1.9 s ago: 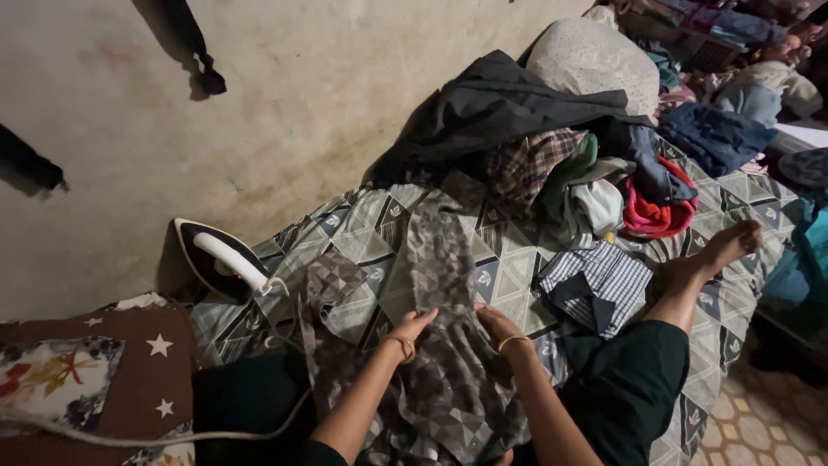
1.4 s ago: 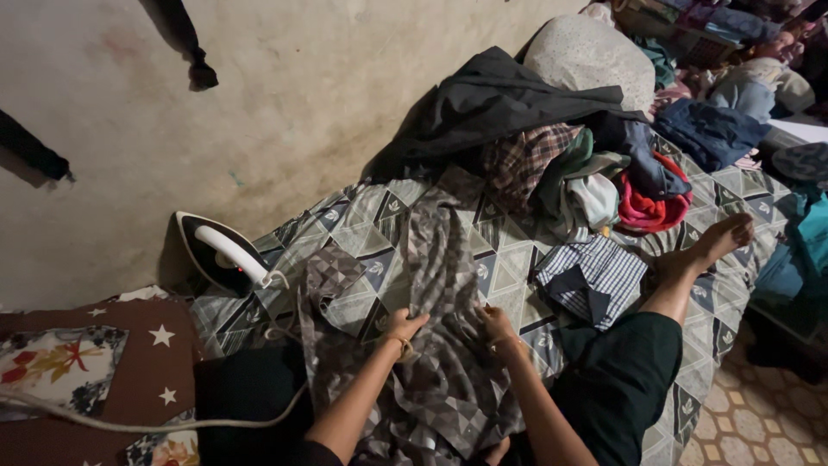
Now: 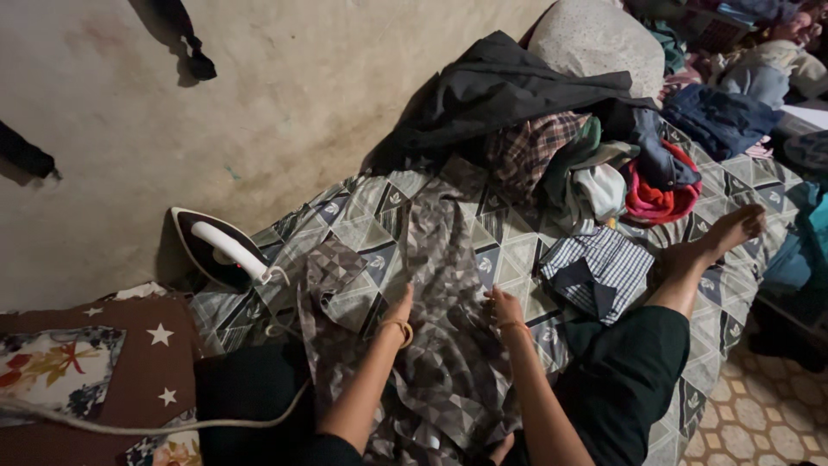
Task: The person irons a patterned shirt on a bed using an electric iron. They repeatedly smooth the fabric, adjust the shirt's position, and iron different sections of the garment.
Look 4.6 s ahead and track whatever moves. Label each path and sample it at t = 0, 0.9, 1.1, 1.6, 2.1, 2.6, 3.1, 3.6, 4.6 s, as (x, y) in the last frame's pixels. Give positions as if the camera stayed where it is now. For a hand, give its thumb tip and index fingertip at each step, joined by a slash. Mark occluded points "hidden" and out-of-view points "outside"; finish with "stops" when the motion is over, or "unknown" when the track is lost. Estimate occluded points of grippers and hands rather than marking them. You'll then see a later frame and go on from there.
black and white electric iron: (222, 250) (222, 250) (222, 250) (222, 250) (222, 250) (222, 250) (222, 250) (269, 231) (435, 299)
grey-brown patterned shirt: (433, 352) (440, 344) (433, 329) (435, 324) (438, 342) (435, 357) (425, 354) (436, 339) (436, 339)
left hand: (411, 281)/(407, 299) (417, 294)/(401, 293) (427, 219)/(420, 221) (419, 183)/(403, 184) (424, 322)/(398, 295) (455, 303)/(447, 298) (383, 290)/(382, 289) (287, 219)/(274, 223) (364, 290)/(357, 291)
right hand: (494, 282)/(481, 293) (492, 302)/(500, 309) (467, 282)/(472, 279) (467, 292)/(475, 300) (477, 325)/(473, 315) (483, 305)/(492, 309) (447, 337)/(449, 331) (492, 330)/(489, 320) (420, 282)/(429, 278)

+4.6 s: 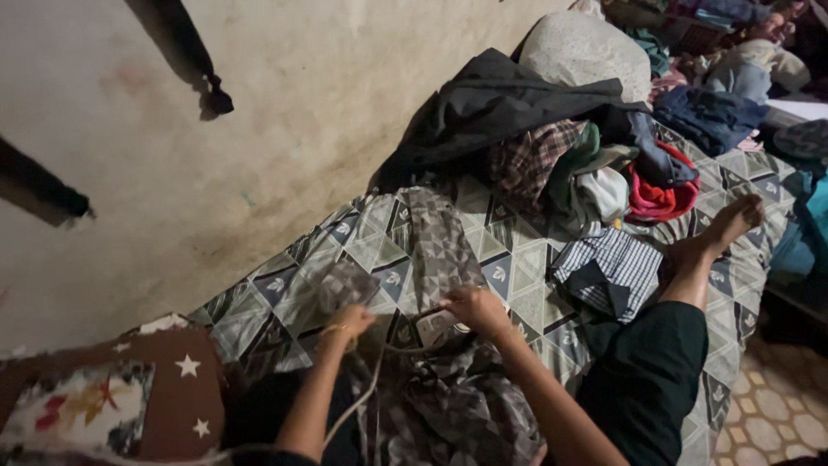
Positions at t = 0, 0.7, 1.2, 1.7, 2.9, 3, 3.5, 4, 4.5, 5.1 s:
black and white electric iron: (459, 320) (442, 311) (473, 273) (431, 271) (431, 235) (407, 237) (453, 230) (443, 291) (447, 340) (513, 298)
left hand: (379, 315)/(372, 316) (382, 282)/(373, 290) (379, 279)/(368, 291) (368, 282)/(360, 295) (387, 279)/(380, 296) (380, 280)/(370, 299) (373, 272)/(369, 282) (373, 274)/(367, 284) (380, 278)/(373, 288) (420, 344)/(427, 311)
right hand: (440, 303)/(448, 298) (438, 295)/(452, 307) (476, 250)/(486, 268) (428, 259)/(433, 263) (427, 219)/(435, 224) (397, 223)/(403, 229) (448, 210)/(464, 220) (439, 275)/(449, 286) (446, 323)/(458, 332) (512, 291)/(512, 287)

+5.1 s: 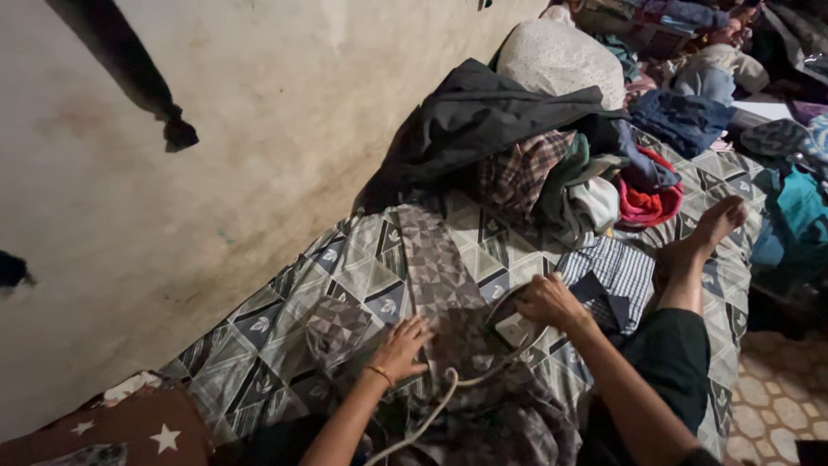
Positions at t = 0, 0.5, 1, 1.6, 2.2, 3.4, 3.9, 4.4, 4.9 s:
black and white electric iron: (523, 315) (539, 302) (475, 286) (433, 294) (441, 302) (434, 320) (427, 313) (488, 319) (517, 304)
grey-brown patterned shirt: (466, 375) (478, 376) (454, 393) (454, 393) (454, 393) (454, 393) (454, 393) (454, 393) (476, 377)
left hand: (427, 367)/(432, 331) (449, 368)/(458, 348) (396, 364)/(388, 346) (365, 285)/(361, 275) (364, 289)/(364, 285) (369, 285)/(367, 280) (373, 288)/(368, 283) (379, 308)/(372, 301) (451, 251)/(436, 248)
right hand: (519, 305)/(519, 301) (546, 290)/(545, 292) (466, 273)/(479, 262) (426, 284)/(432, 260) (444, 284)/(450, 265) (429, 308)/(423, 284) (420, 298)/(423, 276) (492, 303)/(499, 280) (516, 284)/(523, 264)

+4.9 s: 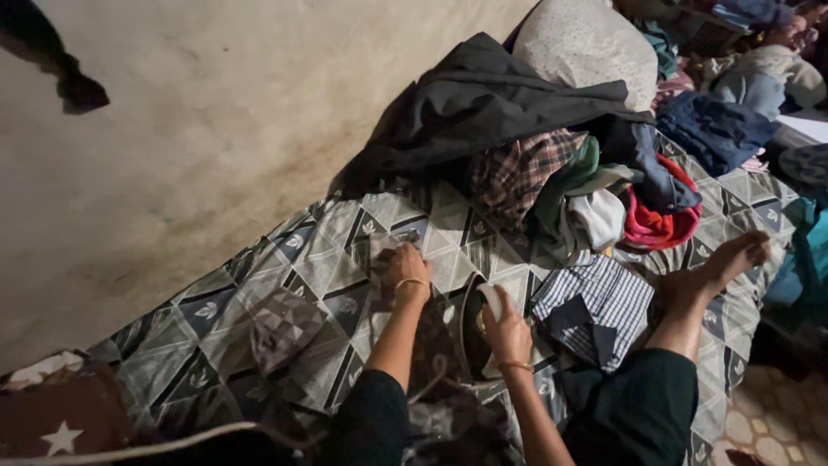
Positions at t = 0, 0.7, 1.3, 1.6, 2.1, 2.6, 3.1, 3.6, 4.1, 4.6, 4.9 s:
black and white electric iron: (484, 329) (486, 328) (410, 283) (420, 290) (432, 304) (389, 259) (410, 267) (371, 268) (372, 267) (425, 275) (462, 297)
grey-brown patterned shirt: (433, 395) (408, 390) (411, 393) (408, 390) (408, 391) (410, 389) (415, 390) (409, 397) stops
left hand: (426, 257)/(411, 250) (360, 281)/(353, 284) (341, 285)/(341, 286) (337, 285)/(337, 295) (335, 278)/(335, 291) (334, 280)/(337, 288) (341, 276)/(345, 282) (296, 296)/(326, 313) (304, 290)/(334, 311) (299, 289)/(328, 308) (326, 278)/(347, 295)
right hand: (485, 307)/(497, 285) (482, 308)/(493, 286) (402, 264)/(404, 240) (412, 275)/(414, 251) (424, 293)/(421, 265) (376, 254)/(379, 242) (393, 259)/(415, 253) (347, 264)/(369, 261) (347, 260)/(376, 252) (404, 257)/(433, 253) (444, 272)/(472, 273)

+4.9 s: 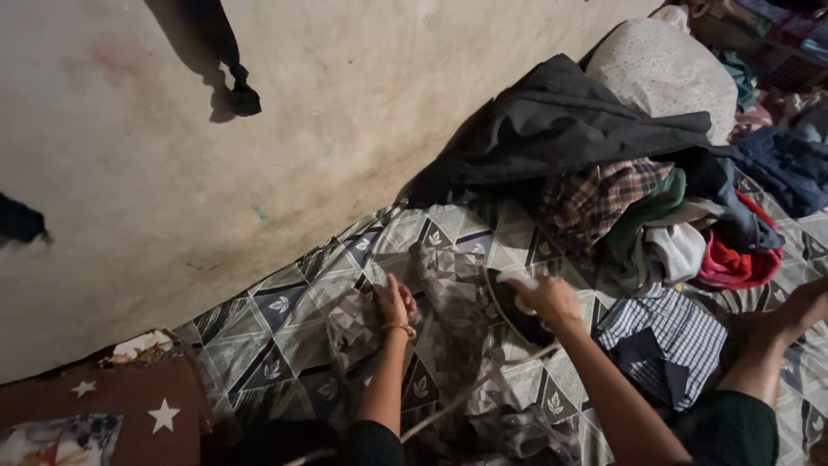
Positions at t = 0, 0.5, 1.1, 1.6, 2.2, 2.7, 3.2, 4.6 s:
black and white electric iron: (523, 308) (546, 333) (542, 332) (538, 330) (551, 332) (458, 331) (459, 271) (485, 349)
left hand: (385, 274)/(403, 293) (425, 245)/(403, 240) (438, 251)/(408, 243) (469, 269)/(446, 246) (488, 431)/(486, 417) (386, 313)/(387, 304) (383, 290)/(372, 271) (393, 303)/(389, 293)
right hand: (509, 282)/(533, 286) (538, 302)/(562, 318) (532, 301)/(554, 319) (535, 299)/(557, 314) (550, 311)/(568, 293) (463, 316)/(460, 293) (461, 254)/(463, 233) (494, 334)/(498, 306)

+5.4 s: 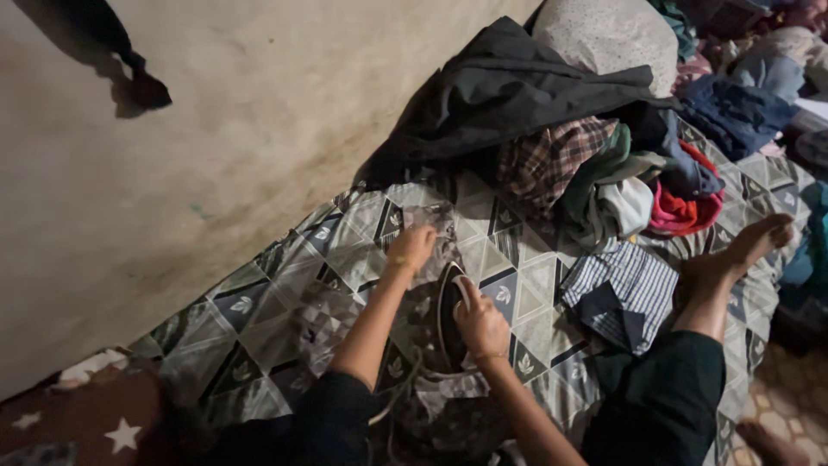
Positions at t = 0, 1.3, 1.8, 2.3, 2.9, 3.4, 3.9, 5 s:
black and white electric iron: (457, 317) (461, 292) (470, 342) (366, 276) (159, 313) (167, 316) stops
grey-brown patterned shirt: (442, 395) (448, 385) (428, 398) (428, 398) (428, 398) (437, 415) (471, 366) (470, 331)
left hand: (433, 233)/(431, 232) (436, 212)/(428, 206) (438, 310)/(426, 309) (391, 297)/(370, 287) (202, 313)/(189, 307) (272, 341)/(268, 354) (307, 271)/(307, 289) (446, 459)/(445, 437)
right hand: (463, 302)/(465, 276) (461, 283)/(466, 260) (472, 321)/(474, 294) (402, 358)/(427, 316) (444, 357)/(454, 321) (493, 430)/(485, 384) (605, 312)/(602, 303) (573, 347)/(574, 345)

